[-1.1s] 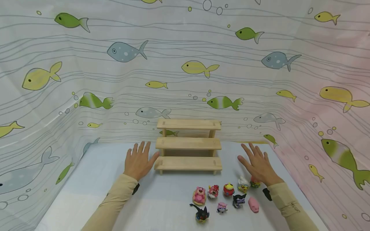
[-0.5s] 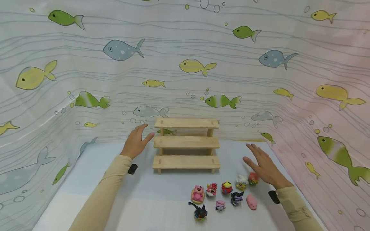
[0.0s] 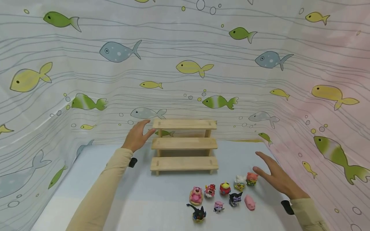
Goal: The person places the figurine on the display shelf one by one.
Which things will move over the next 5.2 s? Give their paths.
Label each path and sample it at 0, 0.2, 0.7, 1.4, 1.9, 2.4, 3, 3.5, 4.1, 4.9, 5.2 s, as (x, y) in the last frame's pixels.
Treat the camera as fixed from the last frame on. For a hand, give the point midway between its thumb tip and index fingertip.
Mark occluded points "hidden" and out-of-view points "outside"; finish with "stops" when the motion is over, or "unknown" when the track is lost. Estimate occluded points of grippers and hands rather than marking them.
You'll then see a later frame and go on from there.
pink and green figurine: (251, 178) (251, 178) (251, 178) (251, 178) (251, 178) (250, 175) (239, 157) (219, 142) (196, 126) (176, 119) (171, 118)
right hand: (252, 161) (256, 164) (263, 168) (254, 173) (248, 178) (246, 176) (236, 157) (215, 143) (191, 126) (171, 119) (166, 117)

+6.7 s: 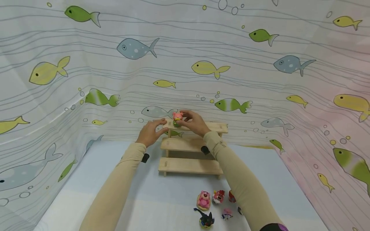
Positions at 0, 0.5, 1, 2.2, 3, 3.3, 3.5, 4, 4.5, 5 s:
right hand: (175, 117) (186, 116) (195, 123) (217, 154) (249, 169) (252, 178) (253, 181) (249, 188) stops

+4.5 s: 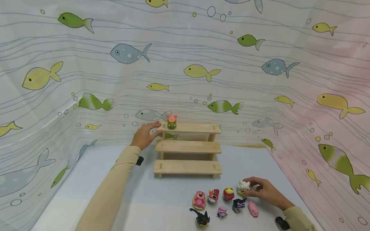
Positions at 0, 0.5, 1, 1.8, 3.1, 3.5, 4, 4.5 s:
white and yellow figurine: (243, 188) (243, 188) (244, 180) (235, 160) (201, 138) (194, 130) (189, 122) (188, 123)
right hand: (242, 188) (241, 188) (241, 180) (233, 160) (199, 137) (191, 130) (186, 123) (185, 122)

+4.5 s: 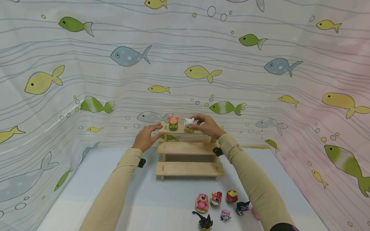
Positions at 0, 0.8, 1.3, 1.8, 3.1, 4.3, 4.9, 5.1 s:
right hand: (186, 123) (186, 123) (187, 123) (193, 120) (218, 156) (246, 203) (244, 208) (243, 208)

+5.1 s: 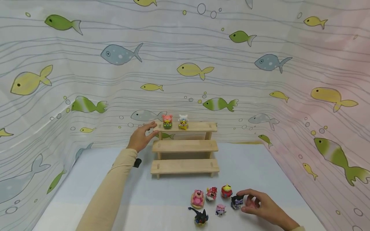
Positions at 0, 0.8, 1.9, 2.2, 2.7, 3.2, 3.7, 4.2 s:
black and purple pointy-eared figurine: (237, 201) (237, 202) (239, 200) (241, 196) (243, 185) (235, 172) (226, 162) (217, 150)
right hand: (237, 203) (235, 203) (238, 201) (241, 197) (242, 184) (235, 173) (225, 162) (216, 150)

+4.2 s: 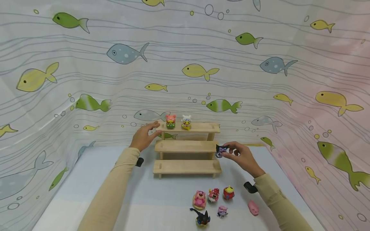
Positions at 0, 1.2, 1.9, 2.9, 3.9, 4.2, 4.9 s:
black and purple pointy-eared figurine: (221, 151) (203, 121) stops
left hand: (156, 129) (157, 129) (157, 128) (157, 128) (155, 132) (157, 138) (160, 147)
right hand: (220, 151) (201, 120) (201, 122) (203, 121) (222, 131) (228, 142) (247, 171)

